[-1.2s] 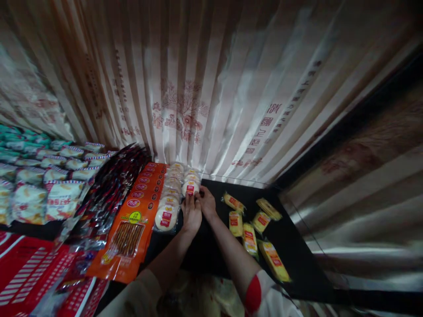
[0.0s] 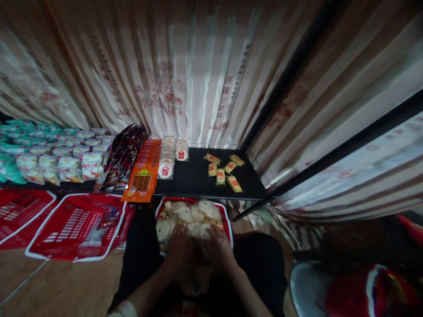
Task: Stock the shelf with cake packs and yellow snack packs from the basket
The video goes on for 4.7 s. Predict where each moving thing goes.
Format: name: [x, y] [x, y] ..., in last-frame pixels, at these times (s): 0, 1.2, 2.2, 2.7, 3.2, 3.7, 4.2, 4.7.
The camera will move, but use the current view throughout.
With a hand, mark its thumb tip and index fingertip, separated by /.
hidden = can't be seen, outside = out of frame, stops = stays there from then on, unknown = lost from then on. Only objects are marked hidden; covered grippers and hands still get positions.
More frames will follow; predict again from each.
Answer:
round white cake pack with red label: hidden hidden [196, 196] [189, 167] [183, 158] stops
left hand: [187, 240]/[187, 229] [186, 233]/[190, 224] [190, 203]/[191, 198] [188, 182]/[187, 174] [186, 169]/[184, 164] [187, 168]/[184, 163] [186, 165]/[183, 162] [186, 171]/[187, 169]
right hand: [206, 241]/[206, 230] [211, 208]/[206, 205] [202, 196]/[201, 197] [195, 167]/[194, 170] [188, 158]/[189, 160] [188, 158]/[189, 159] [187, 156]/[189, 158] [189, 163]/[191, 161]

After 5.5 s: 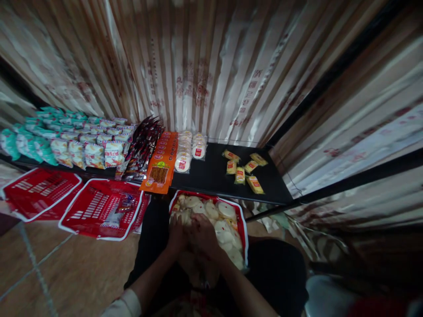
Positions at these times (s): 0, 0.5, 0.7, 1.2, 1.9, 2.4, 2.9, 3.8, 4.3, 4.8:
round white cake pack with red label: hidden [187, 230] [188, 230] [196, 215] [202, 198] [205, 165] [200, 157] stops
left hand: [184, 231]/[182, 217] [177, 224]/[179, 213] [177, 221]/[180, 212] [189, 210]/[194, 203] [195, 192]/[196, 191] [201, 176]/[202, 170] [200, 168]/[201, 163] [200, 176]/[205, 174] [206, 224]/[212, 221] [219, 241]/[221, 231]
right hand: [195, 221]/[189, 219] [194, 232]/[189, 229] [193, 230]/[190, 224] [199, 214]/[198, 208] [207, 198]/[206, 196] [208, 166]/[210, 170] [204, 158]/[205, 159] [208, 166]/[211, 160] [224, 225]/[221, 219] [229, 239]/[226, 230]

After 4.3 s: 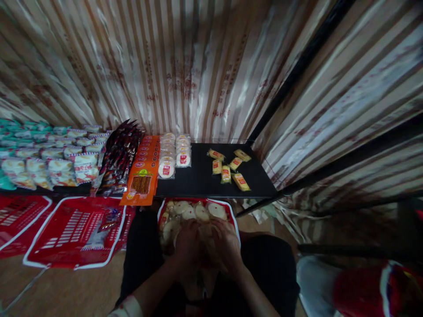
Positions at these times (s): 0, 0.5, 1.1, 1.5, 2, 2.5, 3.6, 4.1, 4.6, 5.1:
round white cake pack with red label: hidden [214, 231] [217, 234] [205, 225] [196, 218] [191, 178] [185, 165] stops
left hand: [195, 231]/[201, 226] [211, 246]/[212, 234] [212, 230]/[215, 228] [195, 207]/[197, 208] [188, 207]/[191, 209] [183, 186]/[183, 179] [168, 209]/[173, 205] unknown
right hand: [214, 228]/[210, 222] [221, 242]/[217, 232] [214, 237]/[212, 227] [209, 221]/[205, 217] [200, 215]/[200, 210] [195, 175]/[197, 177] [195, 166]/[199, 165] [206, 209]/[204, 205] [197, 216]/[200, 211] [203, 217]/[203, 219]

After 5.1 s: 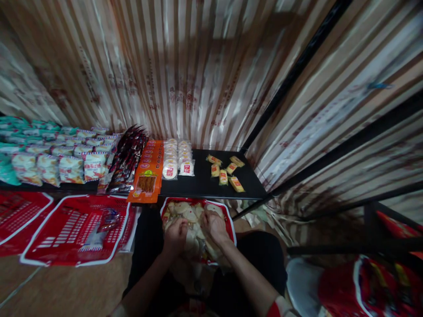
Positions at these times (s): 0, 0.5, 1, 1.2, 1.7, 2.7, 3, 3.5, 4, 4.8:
round white cake pack with red label: hidden [198, 230] [202, 218] [200, 216] [197, 203] [188, 174] stops
left hand: [184, 226]/[189, 225] [192, 232]/[197, 228] [197, 221]/[197, 216] [195, 218]/[195, 216] [192, 207]/[192, 204] [187, 184]/[186, 177] [186, 184]/[186, 176] [184, 182]/[187, 174] [184, 182]/[187, 174] [179, 217]/[179, 206]
right hand: [204, 215]/[203, 218] [204, 216]/[203, 217] [212, 210]/[211, 213] [210, 209]/[208, 208] [201, 207]/[201, 208] [194, 176]/[194, 174] [193, 174]/[193, 171] [190, 171]/[195, 168] [190, 171]/[193, 168] [190, 216]/[187, 215]

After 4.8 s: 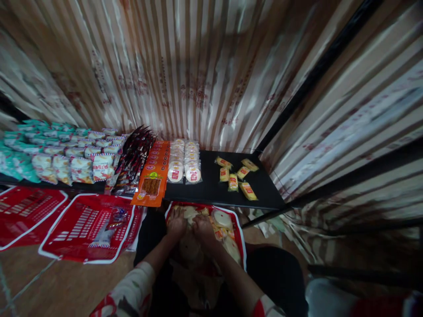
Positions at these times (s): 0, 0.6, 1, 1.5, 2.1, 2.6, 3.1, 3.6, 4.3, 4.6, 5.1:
round white cake pack with red label: hidden [191, 220] [195, 218] [199, 223] [185, 195] [175, 180] stops
left hand: [184, 222]/[184, 211] [183, 214]/[187, 212] [187, 210]/[192, 207] [194, 215]/[193, 212] [177, 196]/[174, 185] [175, 194]/[178, 184] [177, 195]/[179, 184] [178, 191]/[180, 181] [179, 192]/[181, 183] [188, 207]/[192, 208] [198, 235]/[197, 217]
right hand: [195, 223]/[192, 221] [198, 221]/[196, 212] [199, 219]/[196, 215] [207, 226]/[206, 229] [191, 194]/[190, 196] [182, 179]/[183, 181] [189, 179]/[191, 172] [193, 178]/[197, 169] [193, 179]/[196, 171] [198, 200]/[195, 195] [205, 231]/[202, 220]

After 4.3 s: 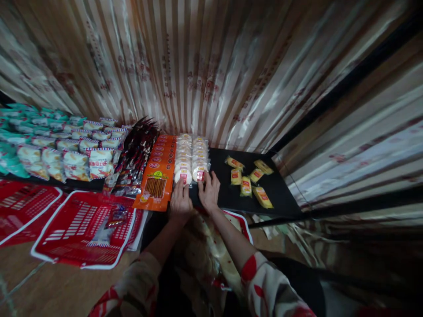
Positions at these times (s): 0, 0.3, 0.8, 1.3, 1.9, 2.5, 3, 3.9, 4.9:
round white cake pack with red label: hidden hidden hidden [206, 226] [206, 236] [198, 207] [204, 188] [202, 182] [202, 183]
left hand: [187, 197]/[189, 186] [196, 214]/[200, 215] [206, 243]/[203, 223] unknown
right hand: [202, 183]/[205, 173] [208, 206]/[204, 200] [213, 239]/[210, 226] [215, 230]/[208, 218] [218, 230]/[214, 210] [203, 212]/[202, 208] [209, 189]/[208, 188] [206, 183]/[209, 181] [212, 256]/[204, 247]

